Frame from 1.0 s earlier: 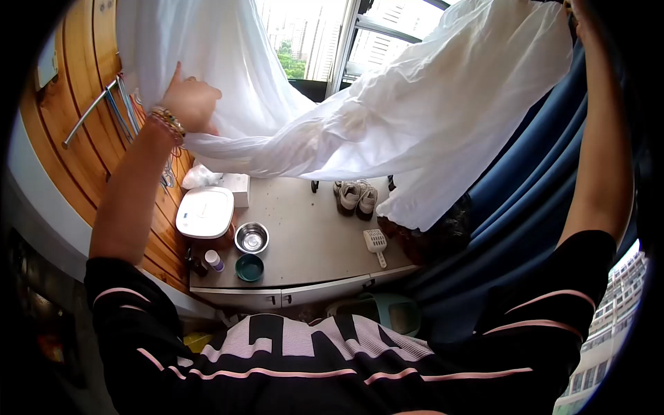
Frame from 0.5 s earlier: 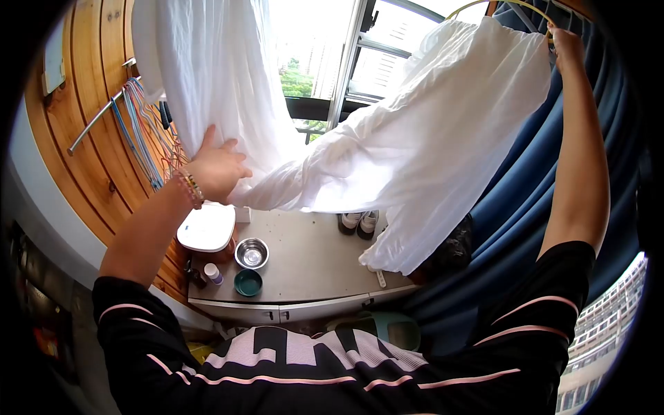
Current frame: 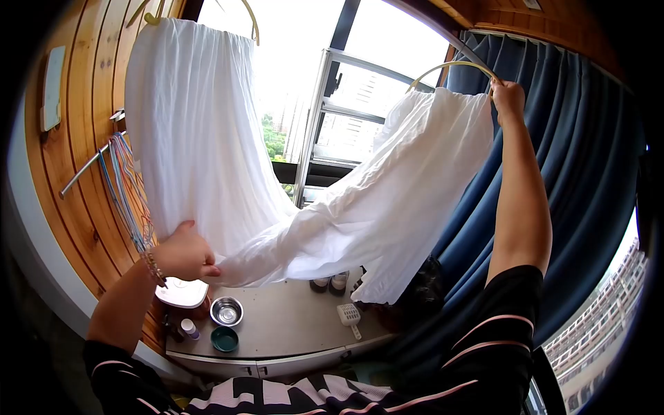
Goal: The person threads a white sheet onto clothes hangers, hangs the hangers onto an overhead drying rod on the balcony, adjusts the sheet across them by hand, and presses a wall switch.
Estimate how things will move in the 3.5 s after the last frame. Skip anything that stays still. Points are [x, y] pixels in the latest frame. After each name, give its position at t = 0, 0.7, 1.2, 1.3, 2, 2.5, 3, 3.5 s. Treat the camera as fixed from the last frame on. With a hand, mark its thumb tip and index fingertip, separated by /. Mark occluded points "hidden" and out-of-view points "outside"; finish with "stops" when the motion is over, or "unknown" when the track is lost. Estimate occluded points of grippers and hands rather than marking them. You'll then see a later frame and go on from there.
white sheet: [327, 223] [299, 239] [332, 243] [327, 238] [283, 221] [273, 216] [290, 243] [287, 246]
left hand: [217, 273]/[202, 271] [237, 245]/[234, 242] [283, 237]/[271, 237] [275, 250]/[267, 246] [225, 152]/[234, 155] [106, 55]/[167, 40] [232, 140]/[238, 115] [185, 192]/[191, 181]
right hand: [493, 79]/[493, 83] [390, 155]/[386, 153] [462, 199]/[463, 196] [455, 202]/[457, 199] [345, 230]/[343, 231] [377, 146]/[376, 141] [367, 160]/[371, 148] [303, 256]/[297, 236]

